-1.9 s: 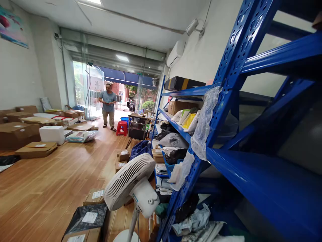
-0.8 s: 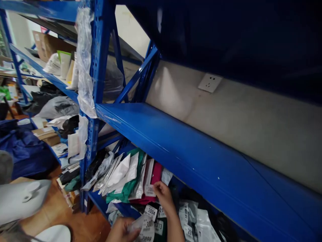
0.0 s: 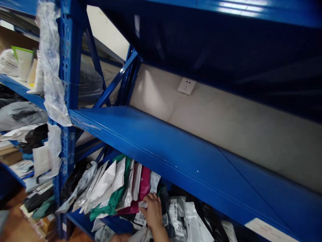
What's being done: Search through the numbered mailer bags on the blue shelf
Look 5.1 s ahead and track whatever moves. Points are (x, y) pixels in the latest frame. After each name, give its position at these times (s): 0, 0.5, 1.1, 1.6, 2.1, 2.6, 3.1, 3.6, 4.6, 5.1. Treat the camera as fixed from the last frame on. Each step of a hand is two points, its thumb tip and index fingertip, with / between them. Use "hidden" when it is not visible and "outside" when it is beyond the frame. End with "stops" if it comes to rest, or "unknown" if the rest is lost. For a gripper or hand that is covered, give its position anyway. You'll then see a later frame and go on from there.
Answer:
strip of numbered labels: (136, 237) (136, 235) (129, 234) (132, 233) (129, 232) (124, 229) (125, 230) (125, 227) (123, 213) (124, 214)
right hand: (144, 207)/(143, 203) (153, 228)/(153, 205) (135, 220)/(136, 210) (140, 215)/(139, 219) (142, 180)/(141, 183) (138, 183)/(139, 187) (136, 193)/(133, 189) (133, 191)/(132, 191) (128, 184)/(126, 193) (129, 190)/(128, 191)

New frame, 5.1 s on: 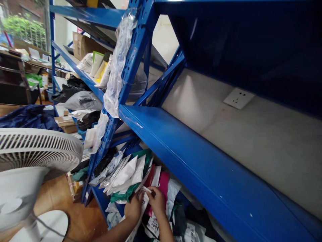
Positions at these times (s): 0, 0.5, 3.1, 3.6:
strip of numbered labels: (140, 212) (139, 212) (137, 241) (128, 224)

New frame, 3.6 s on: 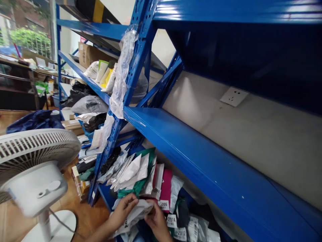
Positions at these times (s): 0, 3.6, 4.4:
strip of numbered labels: (135, 215) (142, 222) (137, 216)
left hand: (138, 200)/(135, 207) (145, 204)/(143, 213) (139, 193)/(140, 196)
right hand: (145, 211)/(145, 201) (154, 194)/(150, 194) (147, 190)/(144, 186)

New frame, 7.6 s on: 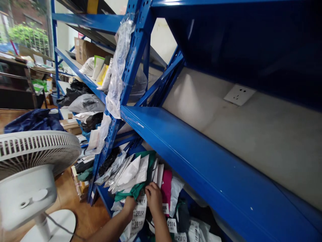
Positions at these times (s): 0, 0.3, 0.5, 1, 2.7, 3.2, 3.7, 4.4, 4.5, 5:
strip of numbered labels: (138, 218) (137, 220) (131, 226) (128, 213) (120, 220) (132, 200) (136, 201) (125, 194) (123, 199) (125, 190)
number label 3011: (141, 201) (139, 208) (137, 214) (134, 192) (139, 195) hidden hidden hidden hidden hidden
number label 3012: (139, 212) (140, 209) (132, 228) (133, 202) (128, 207) (139, 181) (142, 179) hidden hidden hidden
green mailer bag: (139, 188) (140, 188) (140, 188) (140, 188) (148, 178) (152, 161) stops
right hand: (148, 190)/(143, 190) (150, 188)/(146, 185) (150, 191)/(148, 179) (140, 192)/(136, 190) (143, 194)/(141, 189) (143, 178)/(142, 177) (145, 178)/(142, 179) (132, 175)/(130, 179) (129, 178)/(129, 178) (128, 176)/(127, 176)

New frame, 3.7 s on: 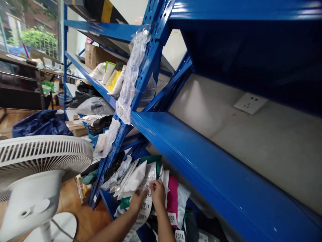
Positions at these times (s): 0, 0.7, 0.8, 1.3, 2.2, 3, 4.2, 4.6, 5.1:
strip of numbered labels: (143, 210) (133, 202) (131, 207) (132, 198) (135, 196) (135, 198) (137, 215) (135, 215) (133, 208)
left hand: (149, 191)/(147, 195) (132, 190)/(134, 191) (132, 187)/(133, 192) (131, 184)/(135, 189) (133, 185)/(135, 196) (134, 187)/(136, 197) (139, 204)/(137, 213) (135, 204)/(132, 214) (133, 198)/(130, 209)
right hand: (152, 185)/(149, 185) (140, 182)/(137, 186) (137, 184)/(137, 185) (136, 183)/(134, 182) (139, 181)/(138, 184) (139, 183)/(139, 186) (152, 187)/(155, 187) (153, 188)/(156, 189) (154, 190)/(156, 190)

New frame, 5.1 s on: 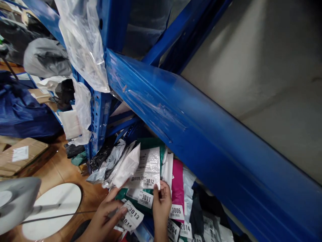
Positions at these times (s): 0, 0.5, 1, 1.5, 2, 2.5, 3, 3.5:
strip of numbered labels: (129, 219) (145, 217) (148, 217) (150, 217) (139, 238) (132, 216) (132, 223) outside
white printed mailer bag: (127, 167) (133, 170) stops
left hand: (127, 207)/(125, 217) (138, 210)/(137, 214) (142, 213)/(141, 217) (142, 212)/(145, 194) (131, 227)/(131, 229) (130, 208)/(130, 220) (134, 222)/(129, 223) (145, 218)/(146, 206)
right hand: (156, 185)/(158, 182) (156, 186)/(159, 183) (157, 186)/(160, 184) (156, 185)/(160, 184) (155, 186)/(158, 182) (157, 187)/(157, 182) (157, 195)/(157, 187) (171, 210)/(168, 203)

